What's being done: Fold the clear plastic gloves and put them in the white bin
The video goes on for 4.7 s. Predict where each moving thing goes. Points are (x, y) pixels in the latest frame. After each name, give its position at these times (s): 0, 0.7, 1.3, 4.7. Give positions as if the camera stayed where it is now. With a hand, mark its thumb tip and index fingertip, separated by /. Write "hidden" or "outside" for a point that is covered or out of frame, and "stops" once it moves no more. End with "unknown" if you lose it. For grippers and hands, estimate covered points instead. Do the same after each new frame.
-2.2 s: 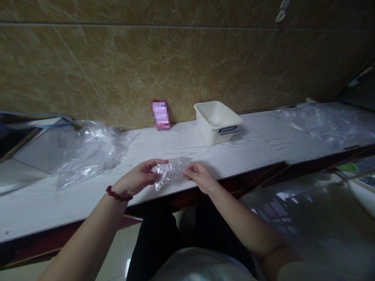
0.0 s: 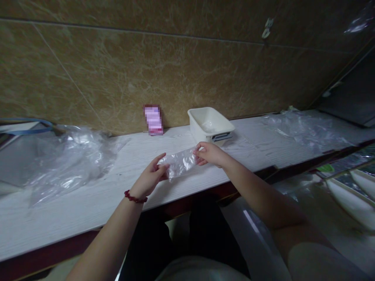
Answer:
clear plastic glove: (179, 162) (175, 177) (179, 171) (208, 127)
left hand: (170, 165)/(166, 154) (162, 166)/(172, 173) (168, 173)/(171, 168) (144, 155)/(146, 151)
right hand: (191, 153)/(196, 153) (195, 178)/(191, 179) (198, 159)/(192, 163) (215, 109)/(215, 110)

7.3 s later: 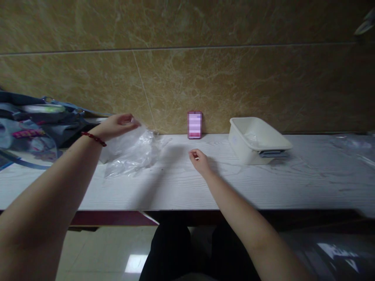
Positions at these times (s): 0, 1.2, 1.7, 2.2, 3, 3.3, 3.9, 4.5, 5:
clear plastic glove: (128, 143) (193, 167) (199, 159) (194, 126) (196, 122) (198, 120) (200, 145) (199, 164) (202, 159)
left hand: (143, 125)/(140, 127) (187, 147)/(186, 150) (189, 140)/(187, 141) (183, 116)/(181, 118) (190, 117)/(186, 118) (190, 126)/(184, 130) (187, 145)/(186, 144) (184, 165)/(187, 165) (200, 172)/(200, 157)
right hand: (190, 154)/(189, 154) (200, 151)/(199, 149) (205, 140)/(208, 141) (204, 112)/(207, 114) (211, 105)/(210, 106) (213, 103)/(212, 105) (215, 151)/(212, 150) (213, 173)/(209, 168) (208, 158)/(211, 150)

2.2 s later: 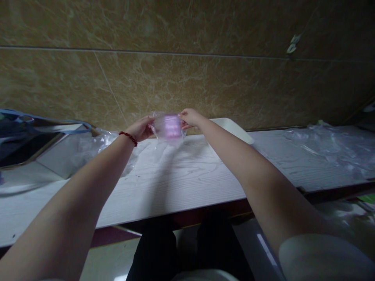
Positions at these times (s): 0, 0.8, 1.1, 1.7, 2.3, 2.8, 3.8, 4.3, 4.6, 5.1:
clear plastic glove: (168, 130) (170, 125) (172, 124) (177, 147) (177, 166) (181, 161) (176, 162) (175, 166) stops
left hand: (156, 120)/(154, 122) (163, 121)/(160, 122) (164, 130)/(159, 134) (163, 149)/(163, 148) (161, 169)/(166, 169) (178, 174)/(179, 159) (157, 159)/(155, 162) (158, 158)/(155, 160) (161, 154)/(161, 158) (165, 164)/(166, 163)
right hand: (177, 116)/(179, 117) (183, 108)/(182, 110) (185, 107)/(184, 108) (190, 152)/(188, 152) (189, 174)/(186, 169) (186, 160)/(190, 151) (167, 178)/(166, 167) (168, 169)/(167, 165) (170, 164)/(166, 154) (176, 163)/(172, 164)

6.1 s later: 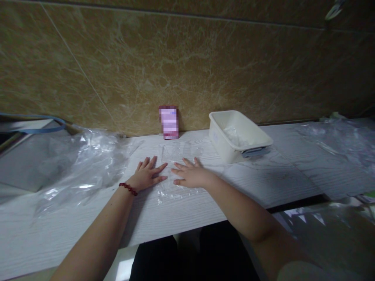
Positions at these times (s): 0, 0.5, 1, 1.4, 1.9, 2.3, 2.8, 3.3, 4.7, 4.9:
clear plastic glove: (177, 172) (180, 170) (181, 169) (182, 167) (184, 167) (183, 169) (183, 168) (185, 169) (182, 173) (179, 178)
left hand: (164, 178)/(165, 165) (163, 177)/(163, 161) (168, 158)/(168, 154) (190, 145)/(189, 146) (190, 150)/(190, 151) (181, 155)/(184, 154) (179, 155)/(181, 151) (187, 163)/(186, 156) (163, 196)/(168, 189) (159, 202)/(164, 197)
right hand: (174, 184)/(171, 172) (199, 151)/(200, 148) (196, 149)/(194, 149) (193, 151)/(190, 144) (192, 158)/(193, 149) (190, 161)/(188, 157) (191, 159)/(187, 155) (190, 161)/(188, 154) (206, 204)/(195, 172) (200, 195)/(188, 180)

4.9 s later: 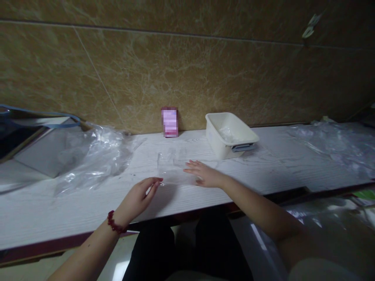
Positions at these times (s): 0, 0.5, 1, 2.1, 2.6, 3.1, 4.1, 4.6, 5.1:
clear plastic glove: (177, 168) (171, 161) (171, 155) (172, 156) (174, 155) (173, 155) (165, 156) (165, 157) (168, 154)
left hand: (159, 185)/(163, 183) (160, 169)/(159, 164) (159, 155)/(158, 157) (160, 152)/(160, 147) (169, 153)/(170, 148) (171, 159)/(171, 151) (159, 154)/(159, 155) (159, 152)/(161, 156) (142, 142)/(151, 146)
right hand: (194, 184)/(185, 171) (183, 158)/(183, 161) (182, 154)/(183, 153) (183, 151)/(180, 147) (183, 150)/(180, 149) (173, 153)/(172, 147) (167, 169)/(169, 155) (169, 164)/(166, 152) (175, 149)/(165, 148)

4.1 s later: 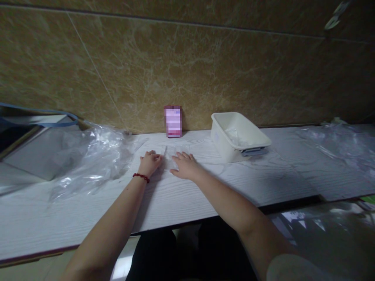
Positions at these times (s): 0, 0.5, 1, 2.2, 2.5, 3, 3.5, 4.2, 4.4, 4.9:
clear plastic glove: (168, 158) (168, 159) (172, 157) (171, 165) (171, 166) (173, 157) (169, 160) (170, 158) (171, 155) (171, 151)
left hand: (161, 156)/(162, 157) (162, 153)/(164, 158) (144, 143)/(154, 147) (162, 159)/(163, 157) (158, 153)/(163, 152) (163, 163)/(161, 146) (161, 152)/(163, 149) (165, 155)/(165, 150) (165, 155)/(164, 147) (163, 157)/(160, 142)
right hand: (170, 173)/(172, 157) (172, 167)/(169, 154) (180, 152)/(169, 151) (179, 162)/(174, 158) (182, 165)/(178, 162) (186, 162)/(181, 157) (182, 164)/(174, 162) (175, 160)/(173, 159) (178, 156)/(179, 151) (179, 153)/(181, 147)

